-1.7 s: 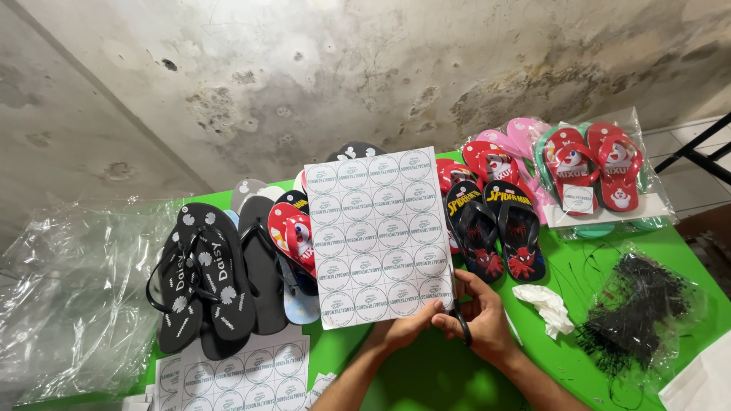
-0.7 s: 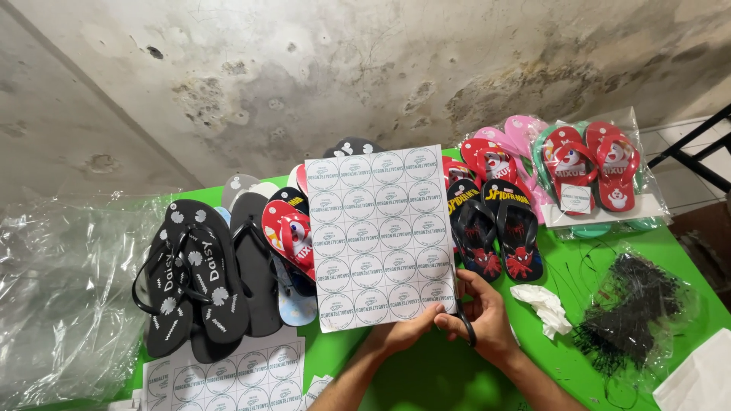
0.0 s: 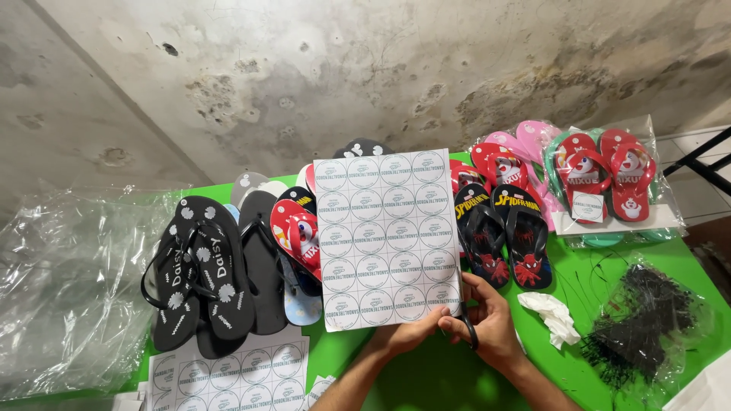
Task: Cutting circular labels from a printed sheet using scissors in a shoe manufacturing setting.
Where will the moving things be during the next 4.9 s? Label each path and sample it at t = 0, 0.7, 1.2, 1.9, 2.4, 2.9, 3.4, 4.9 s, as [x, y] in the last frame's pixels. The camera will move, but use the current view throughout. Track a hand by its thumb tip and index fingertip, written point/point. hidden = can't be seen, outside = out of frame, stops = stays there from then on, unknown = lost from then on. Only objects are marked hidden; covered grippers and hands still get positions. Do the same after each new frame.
left hand: [447, 309]/[444, 329] [448, 311]/[448, 336] [448, 311]/[447, 333] [446, 311]/[436, 328] [444, 311]/[438, 328] [449, 313]/[447, 334] [451, 313]/[463, 341] [454, 314]/[475, 339]

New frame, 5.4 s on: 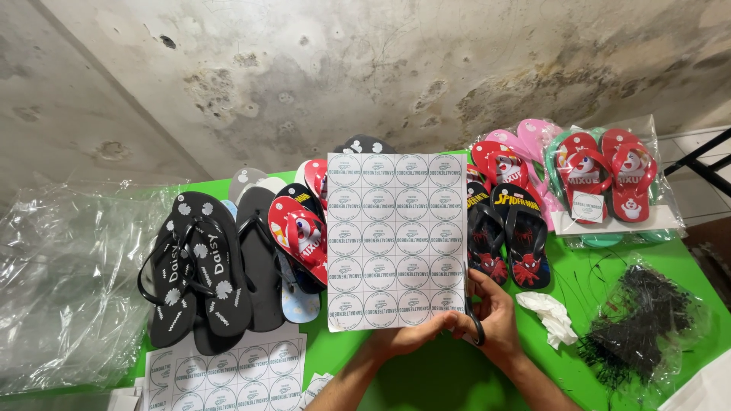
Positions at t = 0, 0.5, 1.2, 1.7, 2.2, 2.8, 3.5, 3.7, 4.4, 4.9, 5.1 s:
left hand: [454, 315]/[470, 338] [455, 314]/[475, 336] [452, 315]/[450, 319] [452, 320]/[454, 320] [454, 320]/[453, 329] [450, 322]/[454, 312] [414, 288]/[445, 281] [424, 295]/[450, 286] [453, 322]/[445, 281] [451, 326]/[446, 284] [452, 328]/[447, 286]

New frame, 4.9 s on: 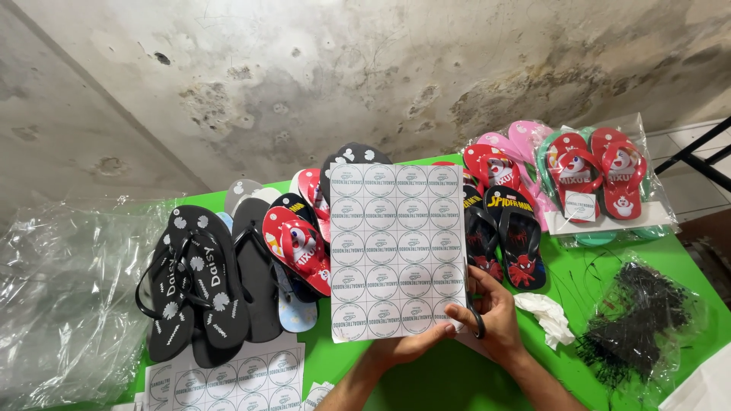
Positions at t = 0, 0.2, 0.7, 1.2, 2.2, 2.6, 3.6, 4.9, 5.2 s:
left hand: [448, 329]/[442, 288] [449, 332]/[442, 290] [449, 328]/[440, 285] [448, 324]/[441, 285] [449, 328]/[443, 285] [449, 329]/[448, 290] [451, 335]/[453, 304] [451, 336]/[447, 298] [452, 335]/[446, 294]

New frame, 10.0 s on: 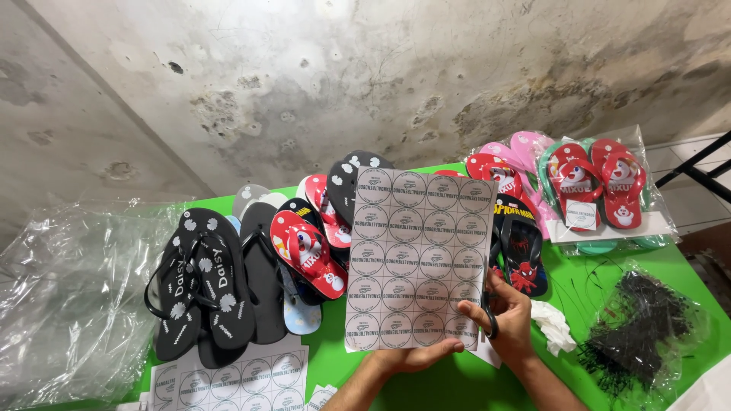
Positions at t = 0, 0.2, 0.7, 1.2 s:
left hand: [457, 346]/[448, 310] [457, 349]/[449, 313] [457, 350]/[458, 323] [460, 352]/[457, 316]

